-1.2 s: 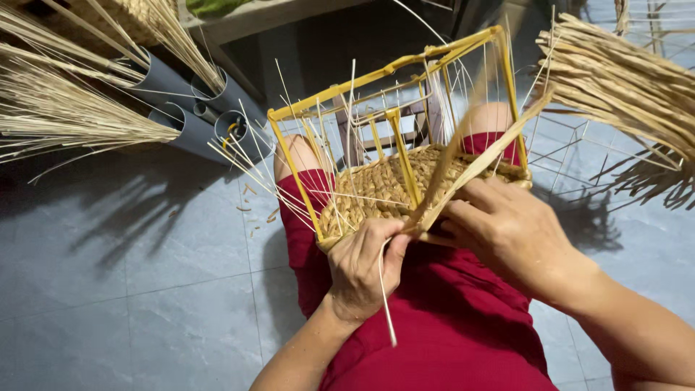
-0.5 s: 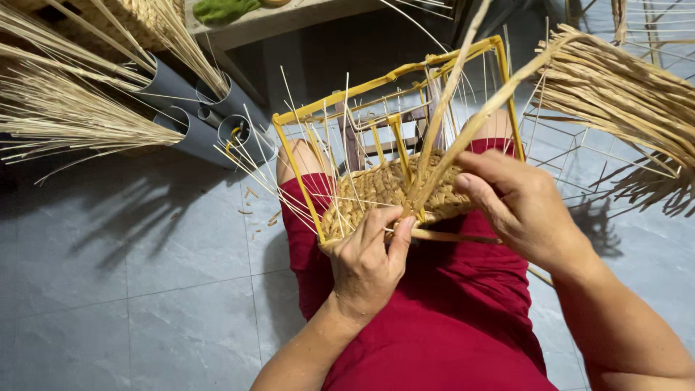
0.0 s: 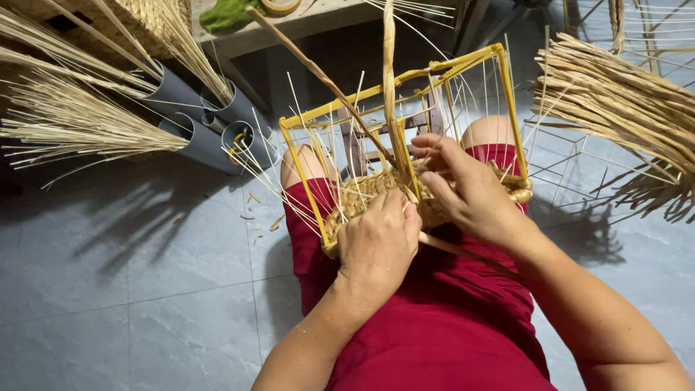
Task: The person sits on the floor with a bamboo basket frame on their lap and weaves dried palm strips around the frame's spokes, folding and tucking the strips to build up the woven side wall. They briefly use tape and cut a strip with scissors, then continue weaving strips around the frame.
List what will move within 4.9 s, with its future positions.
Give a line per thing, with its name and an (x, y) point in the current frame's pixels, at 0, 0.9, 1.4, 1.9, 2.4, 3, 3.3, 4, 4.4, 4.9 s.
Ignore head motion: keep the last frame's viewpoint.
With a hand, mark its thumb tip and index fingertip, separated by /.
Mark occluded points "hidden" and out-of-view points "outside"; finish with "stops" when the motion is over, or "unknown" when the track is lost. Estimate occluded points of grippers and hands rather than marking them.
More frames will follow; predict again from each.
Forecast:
yellow basket frame with woven base: (402, 154) (406, 159) (407, 160) (407, 160) (415, 166) (420, 169) (409, 164) (402, 166) stops
wide dried palm strip: (390, 92) (375, 132) (392, 142) (490, 190) (513, 192) (505, 236) (517, 232) (536, 235) (518, 248) (506, 271)
long thin dried palm strip: (331, 87) (298, 108) (324, 123) (401, 155) (460, 171) (516, 160) (576, 168) (574, 221) (560, 223) (520, 254)
short dried palm strip: (472, 255) (495, 270) (496, 271) (493, 265) (495, 267) (486, 269) (483, 268) (497, 271) (517, 197) (520, 263)
left hand: (411, 208)/(400, 208) (411, 240)/(412, 210) (409, 243)/(409, 210) (411, 246)/(404, 209) (348, 245)/(327, 231) (330, 220)/(341, 215) (323, 221)/(317, 207) (416, 258)/(436, 216) (429, 229)/(436, 212) (421, 241)/(434, 227)
right hand: (422, 179)/(416, 141) (463, 191)/(430, 146) (452, 175)/(437, 165) (507, 227)/(496, 203) (545, 191)/(525, 181) (592, 221)/(564, 208) (608, 239)/(599, 237) (520, 291)/(502, 273) (534, 277)/(536, 247) (458, 265)/(452, 243)

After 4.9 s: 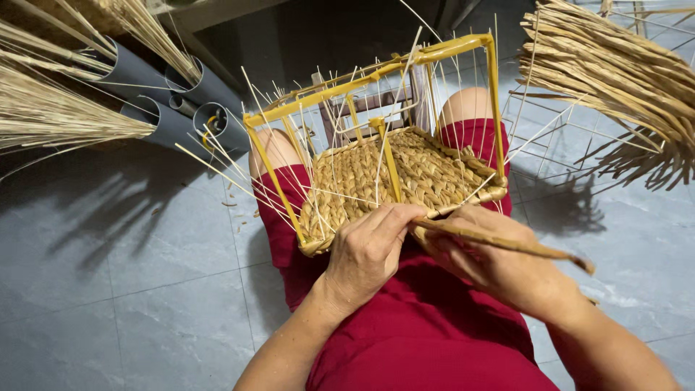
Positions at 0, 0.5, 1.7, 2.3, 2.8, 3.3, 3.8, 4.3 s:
wide dried palm strip: (491, 252) (478, 277) (470, 264) (441, 247) (538, 173) (503, 163) (483, 155) (485, 179)
long thin dried palm strip: (505, 234) (467, 265) (492, 251) (473, 228) (494, 245) (502, 257) (515, 265) (458, 235)
short dried palm strip: (505, 243) (483, 303) (466, 202) (485, 198) (479, 220) (460, 223) hidden hidden
left hand: (404, 224)/(417, 210) (406, 241)/(421, 228) (424, 214)/(432, 193) (423, 202)/(423, 198) (438, 214)/(433, 204) (428, 214)/(427, 207) (427, 214)/(426, 204) (431, 216)/(428, 209)
right hand: (443, 247)/(437, 225) (411, 212)/(407, 203) (469, 210)/(473, 192) (455, 268)/(457, 249) (499, 199)/(492, 186) (472, 209)/(464, 192) (442, 216)/(441, 194) (452, 217)/(453, 195)

